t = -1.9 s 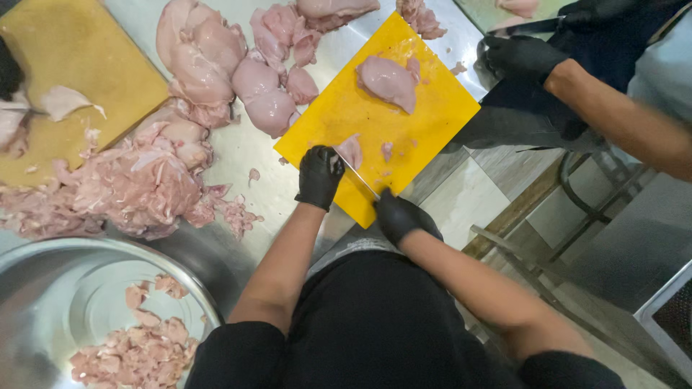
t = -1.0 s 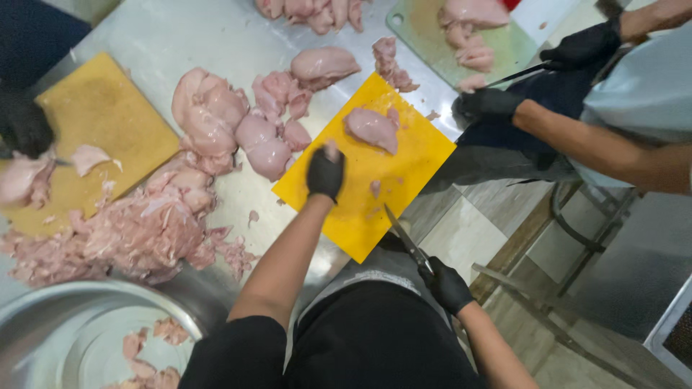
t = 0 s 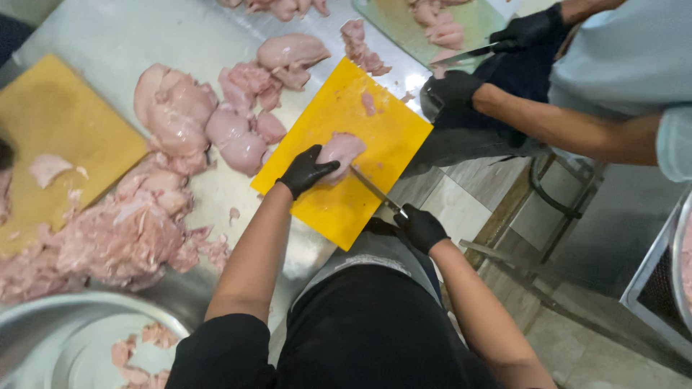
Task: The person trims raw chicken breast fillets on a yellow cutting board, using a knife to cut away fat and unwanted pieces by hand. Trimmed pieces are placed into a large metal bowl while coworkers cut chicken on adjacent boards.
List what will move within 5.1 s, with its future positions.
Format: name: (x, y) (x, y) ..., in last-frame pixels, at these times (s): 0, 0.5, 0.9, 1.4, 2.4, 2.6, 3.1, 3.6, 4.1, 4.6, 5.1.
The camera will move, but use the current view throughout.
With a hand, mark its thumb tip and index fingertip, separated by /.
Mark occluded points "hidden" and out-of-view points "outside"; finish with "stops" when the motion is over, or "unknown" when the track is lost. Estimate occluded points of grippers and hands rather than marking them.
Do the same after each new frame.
red-handled knife: (381, 194) (391, 199) (374, 183) (351, 170) (338, 183) stops
raw chicken breast fillet: (341, 155) (336, 161) (339, 158) (339, 157) (338, 169) (341, 174) (335, 190) (340, 195) (334, 202) (339, 205) (334, 226)
left hand: (336, 167)/(328, 157) (328, 188)/(313, 182) (323, 189)/(319, 186) (340, 178)/(323, 157) (340, 178)/(334, 161) (341, 184)/(337, 170) (340, 205)/(333, 195) (338, 201)/(342, 190) (334, 210)/(339, 200) (334, 202)/(342, 198) (340, 228)/(342, 215)
right hand: (396, 218)/(401, 214) (411, 223)/(418, 229) (384, 205)/(386, 208) (363, 185)/(371, 172) (345, 182)/(347, 175) (349, 176)/(353, 174) (346, 190)/(349, 185) (361, 172)/(355, 177) (358, 189)/(351, 184) (363, 212)/(362, 207) (352, 225)/(350, 233)

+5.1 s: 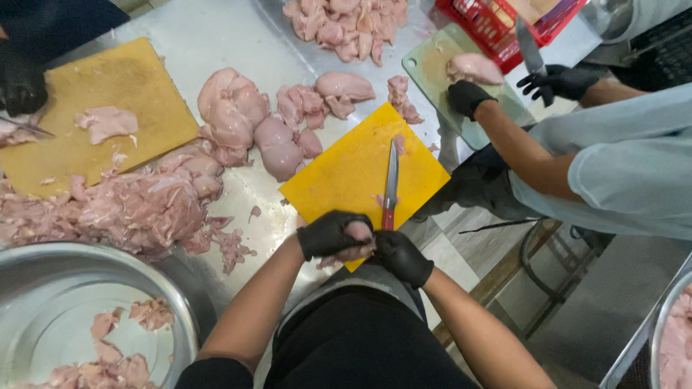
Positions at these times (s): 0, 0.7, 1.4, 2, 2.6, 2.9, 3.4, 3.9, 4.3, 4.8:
red-handled knife: (390, 186) (390, 186) (390, 186) (390, 186) (392, 200) (388, 200) (397, 207) (429, 201) (381, 202) (369, 194)
raw chicken breast fillet: (356, 239) (366, 226) (334, 199) (338, 204) (337, 207) (338, 203) (349, 200) (373, 184) (364, 179) (364, 177)
left hand: (368, 237)/(369, 228) (371, 221)/(375, 217) (358, 221)/(358, 223) (342, 236)/(334, 211) (245, 247)/(227, 249) (338, 221)/(319, 204) (347, 198)/(350, 196) (352, 187)/(349, 187) (338, 194)/(335, 191) (340, 188)/(336, 176)
right hand: (373, 241)/(369, 249) (422, 199)/(413, 216) (425, 204)/(418, 206) (379, 196)/(385, 196) (397, 230)/(403, 221) (394, 233)/(396, 222) (401, 243)/(402, 228) (421, 243)/(426, 233) (389, 240)/(391, 230) (382, 236)/(386, 229)

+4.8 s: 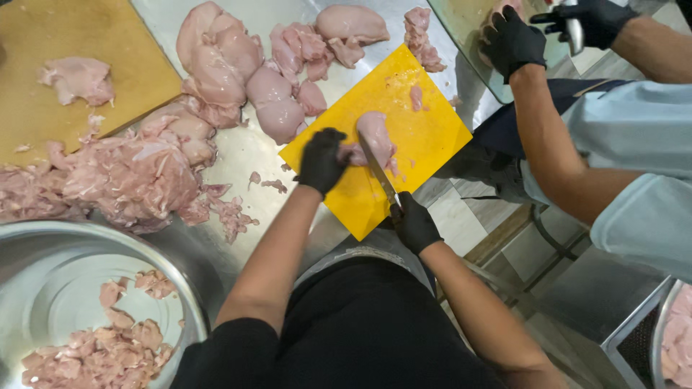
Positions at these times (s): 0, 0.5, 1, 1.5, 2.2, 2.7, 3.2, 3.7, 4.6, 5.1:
red-handled knife: (381, 175) (371, 173) (384, 204) (405, 223) (426, 222) (411, 198) (419, 181) (419, 183) (384, 185) (362, 162)
raw chicken breast fillet: (374, 139) (373, 138) (372, 143) (375, 145) (371, 138) (354, 122) (362, 134) (364, 146) (382, 151) (377, 152)
small chicken offcut: hidden hidden (357, 154) (339, 129) hidden hidden hidden hidden hidden hidden
left hand: (346, 153)/(341, 140) (354, 156)/(350, 149) (354, 156)/(352, 149) (335, 135)/(336, 123) (375, 135)/(384, 127) (348, 100)/(358, 92) (361, 114)/(344, 95) (372, 146)/(357, 140) (357, 170)/(354, 170) (357, 175)/(350, 171)
right hand: (393, 207)/(397, 199) (375, 199)/(382, 195) (399, 242)/(402, 225) (421, 250)/(427, 247) (442, 255)/(444, 254) (411, 231)/(422, 227) (421, 211)/(427, 214) (423, 215)/(426, 219) (395, 212)/(401, 210) (371, 193)/(381, 190)

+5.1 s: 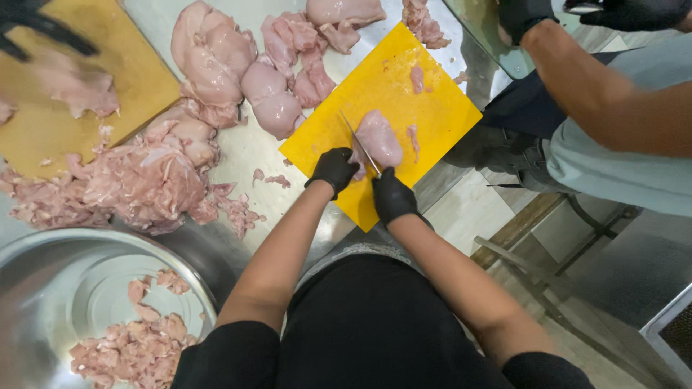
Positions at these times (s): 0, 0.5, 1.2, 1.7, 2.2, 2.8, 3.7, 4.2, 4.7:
red-handled knife: (364, 151) (377, 172) (359, 193) (359, 193) (359, 193) (355, 173) (459, 248) (431, 163) (419, 171)
raw chicken breast fillet: (378, 139) (381, 140) (381, 140) (381, 140) (381, 140) (381, 140) (389, 146) (364, 160) (368, 148)
small chicken offcut: (358, 165) (364, 184) hidden hidden hidden hidden hidden hidden hidden
left hand: (359, 165)/(352, 161) (365, 188)/(362, 187) (337, 99)/(302, 63) (354, 155)/(333, 119) (375, 159)/(364, 121) (347, 149)/(329, 114) (393, 134)/(390, 125) (359, 167)/(343, 166) (363, 154)/(362, 144)
right hand: (374, 182)/(386, 178) (385, 199)/(396, 195) (352, 182)/(365, 153) (297, 171)/(290, 113) (383, 201)/(386, 157) (360, 208)/(372, 183) (455, 259)/(458, 254) (435, 202)/(439, 195) (431, 211)/(430, 206)

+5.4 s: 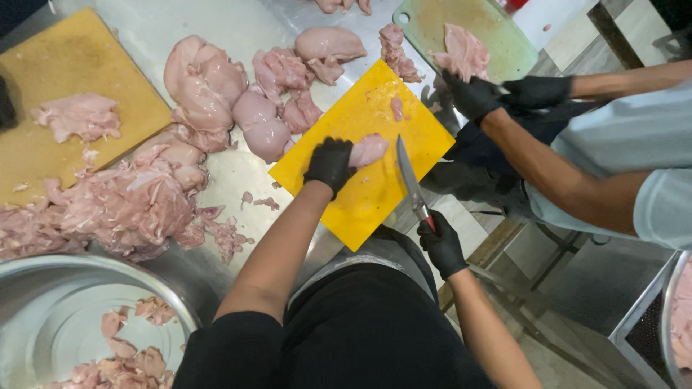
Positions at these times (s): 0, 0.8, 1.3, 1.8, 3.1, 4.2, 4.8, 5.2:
red-handled knife: (414, 189) (372, 196) (345, 166) (363, 194) (377, 182) (392, 182) (378, 170) (365, 167)
raw chicken breast fillet: (364, 151) (365, 161) (365, 160) (367, 166) (368, 158) stops
chicken breast slices: hidden hidden hidden (345, 185) (311, 168) stops
left hand: (353, 167)/(347, 151) (349, 183)/(338, 186) (345, 178)/(336, 177) (344, 188)/(338, 186) (342, 171)/(337, 175) (354, 175)/(348, 177) (350, 163)/(342, 168) (349, 164)/(342, 168)
right hand: (422, 226)/(422, 213) (388, 230)/(391, 219) (364, 194)/(373, 192) (382, 222)/(388, 214) (402, 209)/(407, 202) (413, 206)/(415, 198) (395, 195)/(401, 193) (384, 193)/(392, 191)

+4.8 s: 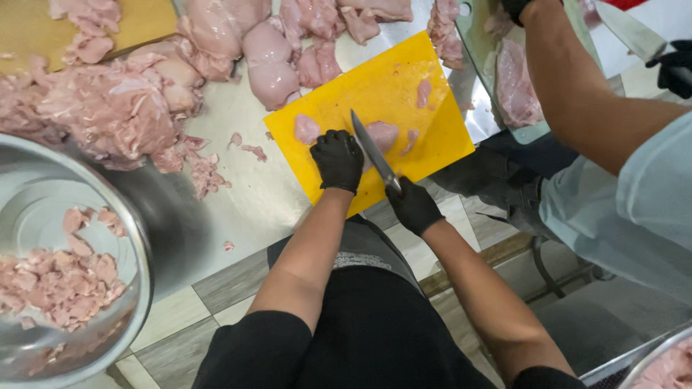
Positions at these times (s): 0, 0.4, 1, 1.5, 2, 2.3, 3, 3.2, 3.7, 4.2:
red-handled knife: (376, 156) (364, 147) (403, 235) (393, 184) (386, 180) (369, 183) (389, 205) (392, 215) (394, 204) (430, 205)
raw chicken breast fillet: (379, 138) (378, 137) (383, 155) (380, 155) (378, 152) (375, 150) (375, 150) (375, 150) (375, 150) (388, 153)
chicken breast slices: (307, 130) (307, 130) (307, 130) (307, 130) (307, 130) (307, 130) (310, 123) (322, 132) (319, 78) (318, 69)
left hand: (352, 138)/(343, 140) (351, 138)/(342, 140) (367, 146)/(354, 132) (348, 161)/(336, 145) (349, 154)/(347, 149) (347, 157)/(339, 160) (332, 142)/(320, 113) (342, 150)/(336, 128) (343, 99)/(312, 69) (391, 165)/(383, 153)
right hand: (386, 188)/(394, 187) (377, 182)/(387, 181) (415, 264)/(422, 256) (404, 219)/(412, 214) (395, 222)/(403, 213) (381, 220)/(392, 209) (402, 243)/(409, 235) (405, 251)/(411, 245) (408, 237)/(415, 235) (434, 241)/(425, 240)

